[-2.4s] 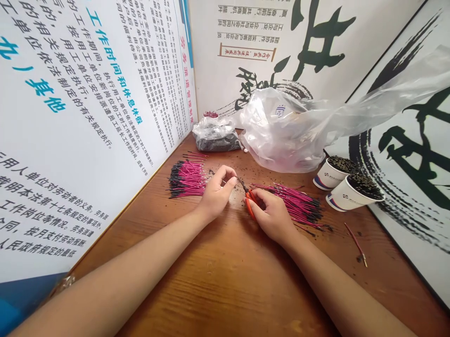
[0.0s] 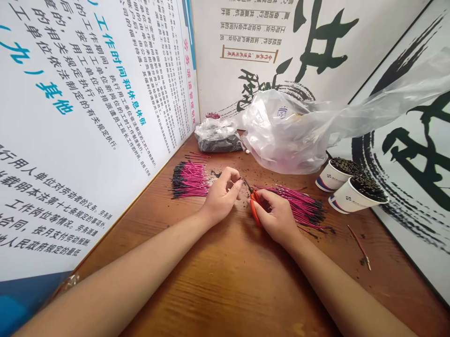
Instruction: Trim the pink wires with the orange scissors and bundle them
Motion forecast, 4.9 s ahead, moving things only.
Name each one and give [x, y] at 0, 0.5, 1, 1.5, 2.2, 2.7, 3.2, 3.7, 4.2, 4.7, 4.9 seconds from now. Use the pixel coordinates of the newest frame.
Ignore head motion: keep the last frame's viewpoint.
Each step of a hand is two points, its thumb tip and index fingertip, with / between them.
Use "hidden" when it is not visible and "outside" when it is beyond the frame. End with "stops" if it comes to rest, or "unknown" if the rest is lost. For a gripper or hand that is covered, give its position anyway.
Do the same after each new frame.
orange-handled scissors: [252, 198] [265, 194] [257, 198] [249, 199] [249, 200] [248, 201] [247, 201] [247, 201] [247, 201] [250, 200] [251, 199]
pink wire with black tip: [238, 180] [252, 194] [239, 181] [235, 181] [235, 182] [233, 182] [232, 184] [232, 183] [232, 183] [234, 181] [236, 181]
left hand: [243, 182]/[238, 184] [253, 196]/[255, 202] [240, 181]/[240, 186] [238, 181]/[235, 186] [238, 183]/[235, 187] [235, 185]/[231, 189] [235, 185]/[230, 190] [235, 185]/[230, 190] [235, 185]/[230, 189] [236, 181]/[234, 185] [239, 181]/[237, 183]

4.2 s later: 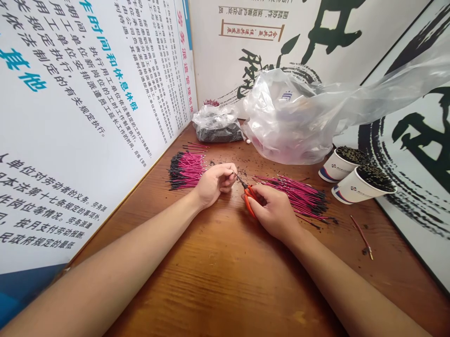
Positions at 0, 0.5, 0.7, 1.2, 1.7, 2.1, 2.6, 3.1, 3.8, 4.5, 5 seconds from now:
orange-handled scissors: [247, 192] [251, 191] [252, 190] [255, 189] [254, 188] [253, 190] [305, 209] [298, 216] [307, 211] [288, 217] [263, 204]
pink wire with black tip: [232, 173] [234, 171] [236, 171] [203, 161] [181, 166] hidden hidden hidden hidden hidden hidden
pink wire with black tip: hidden hidden hidden hidden hidden hidden hidden [283, 205] [293, 200] [270, 198] [242, 191]
left hand: [235, 175]/[230, 180] [236, 171]/[234, 175] [239, 171]/[237, 173] [204, 154]/[203, 154] [174, 168]/[174, 169] [177, 173]/[178, 172] [177, 167]/[180, 168] [188, 172]/[192, 176] [195, 175]/[197, 181] [245, 205]/[255, 204] [246, 206]/[250, 206]
right hand: [247, 196]/[256, 207] [248, 195]/[251, 203] [250, 193]/[253, 201] [251, 192]/[254, 200] [250, 193]/[253, 200] [250, 193]/[252, 199] [302, 207]/[304, 208] [300, 216]/[297, 215] [308, 210]/[306, 208] [280, 213]/[282, 217] [244, 202]/[247, 207]

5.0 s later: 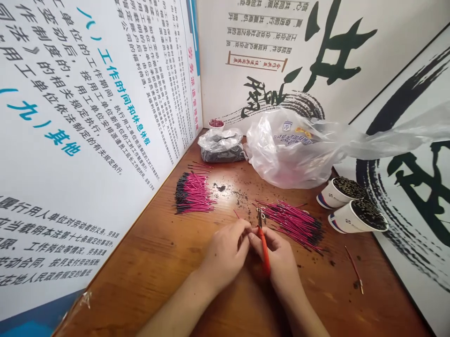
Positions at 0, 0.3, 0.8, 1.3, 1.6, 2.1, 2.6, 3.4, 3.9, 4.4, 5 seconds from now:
orange-handled scissors: [263, 240] [261, 240] [260, 225] [253, 232] [246, 234] stops
pink wire with black tip: [243, 223] [238, 221] [240, 209] [227, 201] [225, 200] stops
left hand: [247, 238]/[251, 238] [247, 231]/[247, 235] [250, 220]/[247, 223] [242, 203]/[237, 207] [238, 203]/[233, 205] [237, 203]/[233, 205] [237, 203]/[233, 206] [237, 203]/[231, 208] stops
right hand: [246, 237]/[248, 239] [248, 238]/[248, 240] [250, 225]/[251, 225] [247, 228]/[249, 234] [243, 235]/[241, 239] stops

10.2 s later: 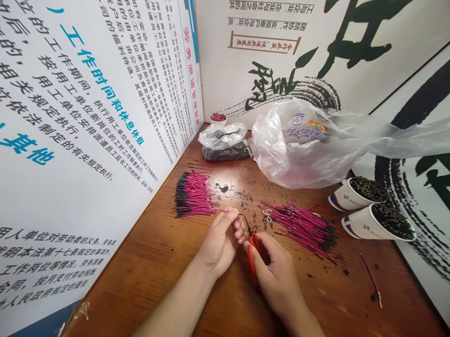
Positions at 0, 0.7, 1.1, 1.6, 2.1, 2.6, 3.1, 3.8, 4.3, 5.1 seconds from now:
orange-handled scissors: [252, 242] [251, 241] [252, 242] [253, 242] [270, 244] [262, 242] [265, 238] [305, 223] [312, 237] [271, 256]
pink wire with black tip: [227, 211] [227, 211] [227, 212] [227, 212] [233, 216] [246, 212] [197, 201] hidden hidden hidden
pink wire with black tip: hidden hidden hidden hidden hidden hidden hidden hidden [296, 230] [255, 247]
left hand: [241, 208]/[234, 218] [240, 208]/[234, 218] [240, 208]/[233, 217] [239, 209]/[232, 219] [255, 222]/[246, 230] [257, 224]/[252, 232] [197, 202]/[201, 201] [191, 202]/[201, 197] [216, 222]/[224, 224] [252, 249]/[256, 252]
right hand: [249, 245]/[248, 253] [250, 245]/[247, 252] [249, 244]/[246, 250] [250, 243]/[251, 252] [260, 240]/[262, 243] [255, 240]/[255, 243] [258, 236]/[259, 242] [296, 228]/[298, 222] [311, 237]/[311, 232] [259, 253]/[260, 252]

